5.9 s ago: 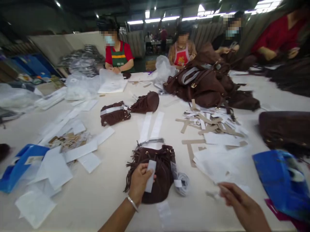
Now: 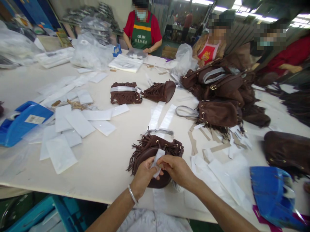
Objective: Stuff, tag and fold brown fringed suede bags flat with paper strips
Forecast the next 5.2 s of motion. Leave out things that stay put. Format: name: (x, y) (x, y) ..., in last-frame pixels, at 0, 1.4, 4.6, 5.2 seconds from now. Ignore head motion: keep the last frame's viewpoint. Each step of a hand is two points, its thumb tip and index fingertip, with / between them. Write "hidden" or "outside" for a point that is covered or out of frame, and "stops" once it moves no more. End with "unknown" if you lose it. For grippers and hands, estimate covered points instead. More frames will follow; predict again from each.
brown fringed suede bag: (156, 159) (158, 160) (90, 137) (142, 164)
white paper sleeve: (157, 162) (158, 162) (70, 117) (167, 171)
left hand: (162, 166)/(163, 159) (159, 157)/(165, 160) (65, 136)/(65, 135) (128, 151)/(128, 144)
right hand: (166, 165)/(158, 167) (164, 153)/(165, 145) (154, 174)/(151, 161) (185, 156)/(166, 145)

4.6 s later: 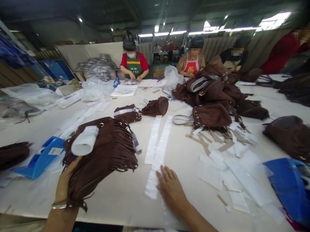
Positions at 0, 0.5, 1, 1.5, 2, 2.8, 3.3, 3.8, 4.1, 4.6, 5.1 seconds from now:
brown fringed suede bag: (99, 155) (143, 171) (155, 170) (161, 175) (164, 179) (160, 176) (154, 168) (149, 153) stops
white paper sleeve: (85, 141) (163, 172) (164, 180) (166, 189) (169, 191) (169, 182) (156, 156) stops
coiled plastic-wrapped shoulder strap: hidden hidden (193, 157) hidden hidden hidden (181, 162) hidden hidden hidden hidden
short plastic-wrapped bag handle: hidden hidden (126, 158) (132, 157) (133, 161) (139, 159) (138, 160) (139, 138) (139, 141) (140, 136) (141, 138)
left hand: (81, 156)/(82, 155) (129, 162)/(130, 156) (132, 167)/(138, 157) (136, 167)/(141, 159) (141, 172)/(140, 166) (142, 168)/(143, 155) (138, 166)/(140, 159) (131, 138)/(134, 135) (134, 136)/(137, 142) (133, 136)/(138, 142) (137, 138)/(142, 144)
right hand: (160, 185)/(156, 172) (176, 157)/(163, 152) (172, 175)/(171, 158) unknown

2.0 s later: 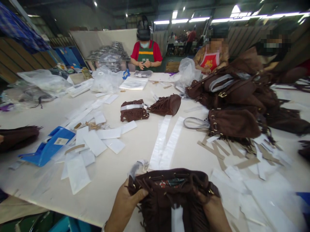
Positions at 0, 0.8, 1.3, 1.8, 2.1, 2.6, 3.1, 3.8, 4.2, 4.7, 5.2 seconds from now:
brown fringed suede bag: (172, 200) (167, 195) (160, 182) (157, 165) (157, 167) (155, 163) (156, 164) stops
white paper sleeve: (177, 219) (179, 207) (163, 167) stops
short plastic-wrapped bag handle: (137, 168) (144, 167) (142, 165) (145, 139) (145, 143) (147, 137) (147, 140) (146, 142) (146, 142) (146, 144) (146, 145)
left hand: (145, 189)/(145, 177) (147, 181)/(148, 164) (142, 178)/(145, 167) (138, 143)/(141, 139) (141, 141)/(143, 147) (140, 140)/(145, 147) (144, 143)/(149, 150) stops
right hand: (192, 188)/(193, 182) (195, 187)/(195, 189) (156, 167)/(153, 162) (145, 139)/(144, 139) (154, 152)/(149, 143) (153, 140)/(152, 141) (150, 132)/(152, 139) (148, 138)/(150, 141) (147, 139)/(150, 141) (148, 141)/(149, 143) (149, 143)/(151, 146)

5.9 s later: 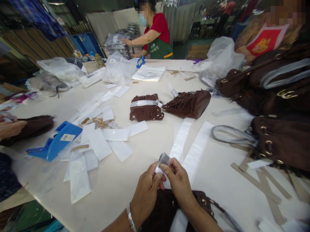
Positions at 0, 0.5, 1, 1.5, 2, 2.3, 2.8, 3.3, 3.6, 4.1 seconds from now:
brown fringed suede bag: (174, 211) (176, 215) (173, 213) (175, 214) (178, 220) (181, 231) (180, 223) (181, 226) (185, 231) (185, 229)
short plastic-wrapped bag handle: (161, 165) (162, 165) (162, 165) (163, 165) (163, 165) (164, 167) (161, 175) (161, 189) (160, 188) (158, 190)
left hand: (161, 171)/(165, 170) (160, 170)/(163, 170) (162, 171)/(165, 165) (163, 171)/(166, 164) (163, 170)/(166, 168) (162, 171)/(162, 156) (166, 205)/(169, 188) (168, 222)/(167, 213) (150, 211)/(161, 211) (152, 196)/(157, 191)
right hand: (163, 165)/(167, 171) (164, 165)/(165, 168) (166, 161)/(168, 168) (166, 162)/(166, 169) (164, 164)/(166, 170) (164, 166)/(167, 151) (166, 173)/(164, 169) (171, 198)/(170, 197) (171, 197)/(171, 197) (162, 200)/(166, 198)

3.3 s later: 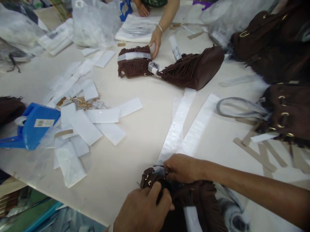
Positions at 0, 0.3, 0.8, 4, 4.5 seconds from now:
brown fringed suede bag: (182, 205) (185, 209) (186, 208) (197, 214) (191, 205)
left hand: (168, 203)/(167, 195) (148, 195)/(160, 193) (150, 181)/(155, 175) (172, 187)/(170, 175) (175, 186)/(181, 178)
right hand: (170, 178)/(169, 176) (170, 177)/(170, 175) (161, 180)/(165, 180) (201, 162)/(198, 160) (242, 210)/(243, 208)

